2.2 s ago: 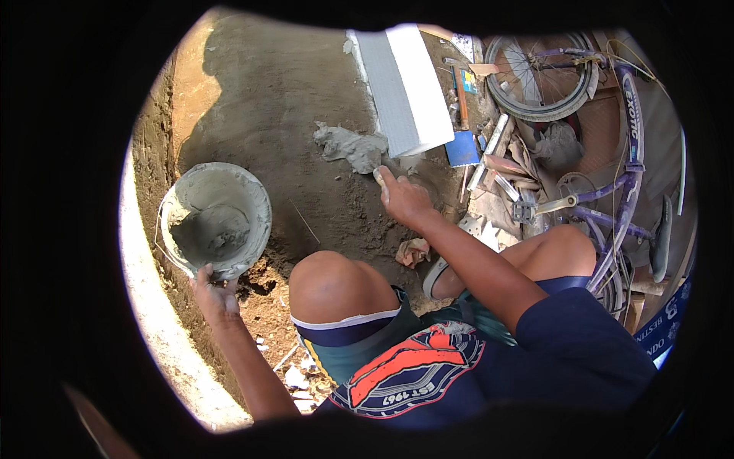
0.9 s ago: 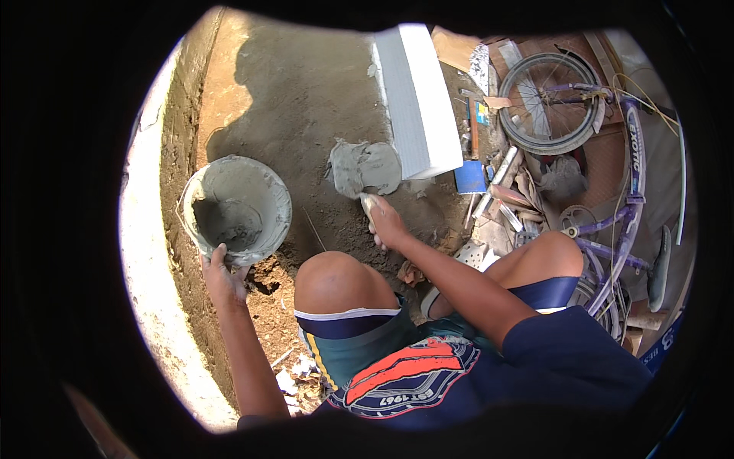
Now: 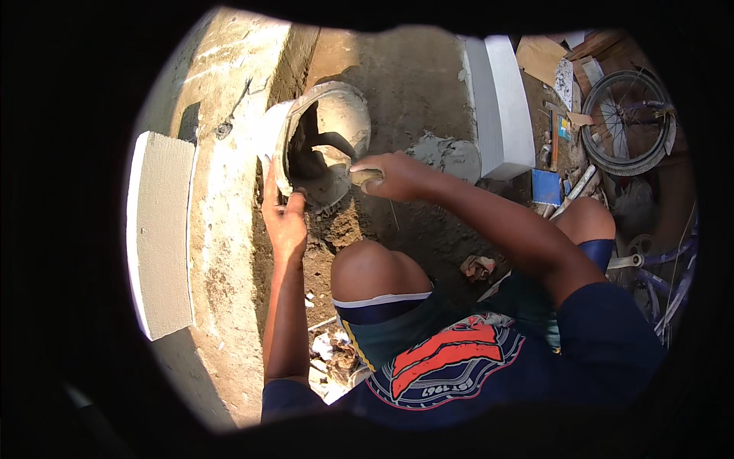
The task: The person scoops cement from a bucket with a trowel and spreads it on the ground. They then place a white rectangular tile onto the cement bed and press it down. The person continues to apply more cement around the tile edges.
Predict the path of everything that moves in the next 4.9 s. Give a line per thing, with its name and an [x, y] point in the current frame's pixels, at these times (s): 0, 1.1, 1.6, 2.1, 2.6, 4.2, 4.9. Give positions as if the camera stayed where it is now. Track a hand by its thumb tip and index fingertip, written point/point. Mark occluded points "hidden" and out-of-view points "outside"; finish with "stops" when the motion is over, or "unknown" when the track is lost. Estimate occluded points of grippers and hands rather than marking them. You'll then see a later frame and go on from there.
gray cement bucket: [321, 146] [228, 178] [233, 177] [233, 182] [224, 167] [297, 144] [193, 206]
wooden-handled trowel: [346, 161] [408, 178] [409, 179] [444, 178] [328, 152] [321, 180] [311, 118]
left hand: [299, 196]/[278, 158] [205, 219]/[193, 216] [207, 220]/[195, 215] [205, 225]/[202, 220] [228, 215]/[202, 200] [273, 205]/[242, 165] [190, 247]/[179, 250]
right hand: [365, 185]/[351, 163] [413, 196]/[421, 189] [413, 197]/[406, 201] [439, 197]/[448, 198] [369, 181]/[364, 163] [356, 182]/[334, 179] [340, 152]/[335, 128]

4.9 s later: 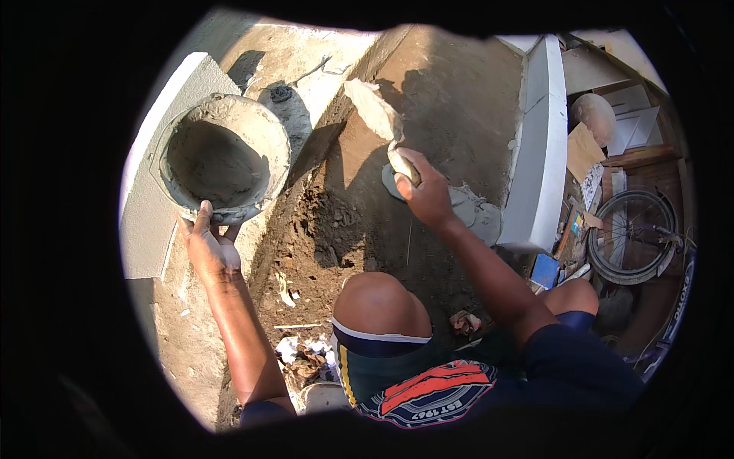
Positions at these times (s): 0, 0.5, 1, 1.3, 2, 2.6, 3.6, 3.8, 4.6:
gray cement bucket: [224, 158] [232, 164] [241, 165] [233, 162] [293, 147] [307, 147] [302, 125] [294, 126] [342, 110]
wooden-handled trowel: [385, 129] [385, 157] [418, 196] [448, 222] [463, 183] [344, 152] [345, 147] [370, 116] [411, 103]
left hand: [204, 203]/[186, 199] [219, 214]/[200, 202] [218, 215]/[198, 203] [219, 214]/[196, 203] [257, 199]/[254, 194] [309, 201]/[283, 157] [280, 206]/[239, 150] [275, 204]/[230, 156] [317, 195]/[277, 144]
right hand: [399, 175]/[402, 150] [401, 163]/[401, 157] [433, 206]/[433, 197] [461, 233]/[464, 227] [505, 199]/[496, 184] [399, 182]/[397, 171] [378, 186]/[358, 159] [391, 153]/[382, 118] [442, 161]/[430, 120]

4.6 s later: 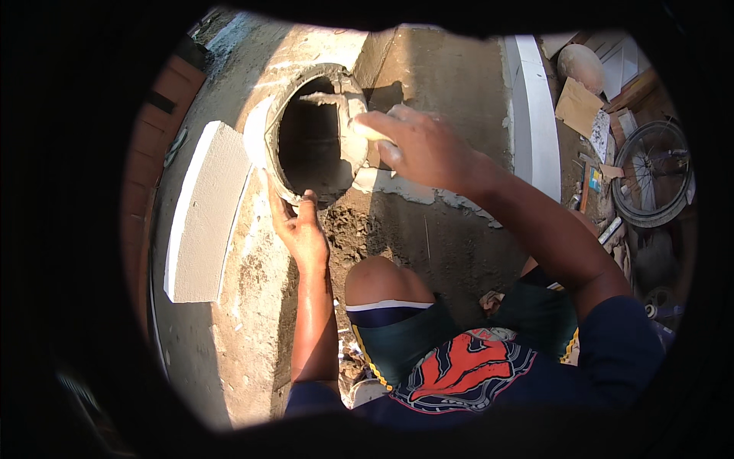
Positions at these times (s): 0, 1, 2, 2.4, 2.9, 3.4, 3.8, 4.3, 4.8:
gray cement bucket: [310, 135] [239, 200] [236, 223] [233, 225] [234, 223] [239, 222] [240, 222] [240, 220] [247, 220]
wooden-handled trowel: [349, 115] [394, 164] [347, 185] [321, 188] [335, 223] [344, 170] [362, 189] [374, 194] [394, 187]
left hand: [308, 198]/[274, 170] [225, 240]/[223, 234] [221, 286]/[232, 279] [215, 278]/[229, 269] [218, 267]/[228, 263] [224, 271]/[231, 259] stops
right hand: [387, 147]/[370, 121] [405, 187]/[401, 184] [356, 193]/[346, 198] [333, 201]/[323, 208] [350, 221]/[344, 237] [360, 171]/[349, 185] [371, 191]/[364, 205] [386, 197]/[386, 210] [400, 197]/[407, 191]

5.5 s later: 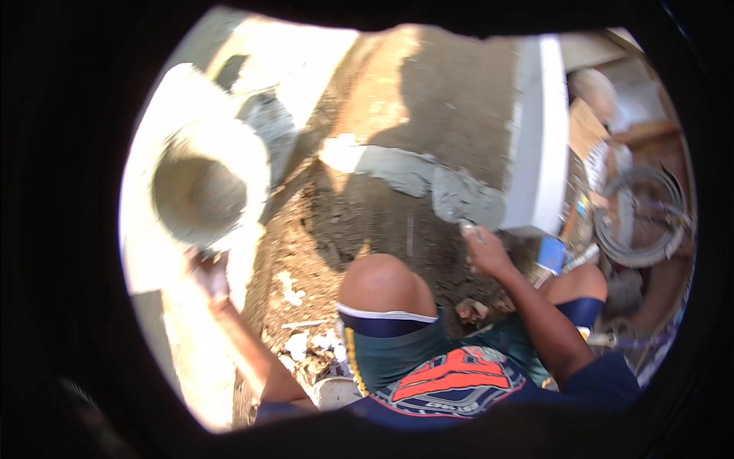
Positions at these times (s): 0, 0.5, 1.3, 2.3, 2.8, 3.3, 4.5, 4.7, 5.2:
gray cement bucket: [210, 184] [236, 155] [235, 148] [280, 156] [270, 152] [242, 136] [201, 154] [202, 182] [208, 189]
wooden-handled trowel: [456, 212] [308, 164] [364, 121] [298, 139] [320, 121] [287, 154] [366, 117] [354, 153] [360, 174]
left hand: [191, 246]/[193, 240] [193, 196]/[192, 190] [191, 184]/[190, 174] [237, 186]/[218, 159] [248, 204]/[230, 182] [223, 192]/[203, 175] [186, 219]/[186, 216] [189, 251]/[192, 242] [190, 270]/[202, 259]
right hand: [462, 233]/[467, 240] [365, 171]/[364, 169] [408, 167]/[398, 139] [346, 166]/[324, 152] [342, 155]/[329, 136] [341, 195]/[320, 165] [389, 169]/[389, 140] [376, 180]/[376, 160] [371, 185]/[377, 178]

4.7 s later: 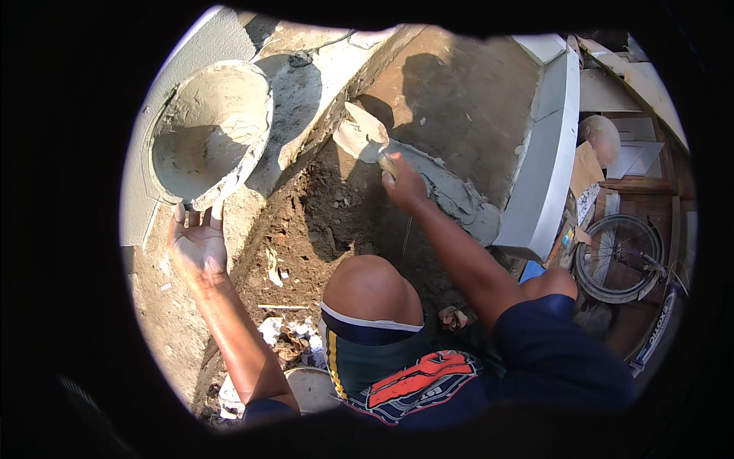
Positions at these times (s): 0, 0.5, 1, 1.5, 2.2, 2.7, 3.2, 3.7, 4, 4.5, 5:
gray cement bucket: [210, 133] [213, 143] [214, 151] [196, 136] [208, 151] [234, 191] [155, 76] hidden hidden hidden hidden
wooden-handled trowel: [373, 140] [371, 163] [446, 224] [444, 240] [223, 116] [318, 132] outside hidden hidden hidden hidden
left hand: [178, 209]/[184, 199] [175, 231]/[189, 220] [107, 249]/[108, 247] [100, 202]/[102, 192] [119, 168]/[121, 182] [194, 243]/[201, 246] [143, 347]/[143, 359] unknown
right hand: [390, 173]/[394, 153] [381, 176]/[386, 171] [447, 241]/[453, 232] [452, 259]/[446, 257] [258, 107]/[257, 81] [368, 116]/[377, 123] unknown

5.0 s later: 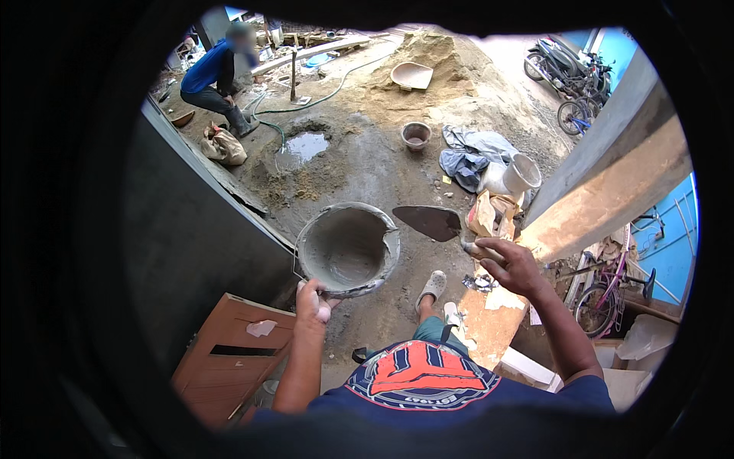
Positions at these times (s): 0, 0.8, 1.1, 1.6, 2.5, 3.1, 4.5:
gray cement bucket: [347, 249] [299, 163] [309, 140] [332, 88] [317, 105] [317, 138] [300, 138]
wooden-handled trowel: [445, 229] [474, 143] [486, 157] [364, 48] [304, 108] [310, 147] [292, 145]
green garden hose: [273, 126] [273, 126] [273, 126] [273, 126] [273, 126] [281, 131] [289, 107]
left hand: [322, 280]/[321, 271] [294, 179]/[291, 185] [302, 144]/[301, 152] [328, 93]/[324, 98] [328, 106]/[324, 115] [330, 124]/[330, 133] [311, 131]/[313, 140]
right hand: [483, 263]/[480, 243] [477, 154]/[479, 154] [486, 160]/[492, 162] [383, 47]/[376, 41] [295, 82]/[295, 83] [283, 142]/[282, 143] [295, 110]/[292, 112]

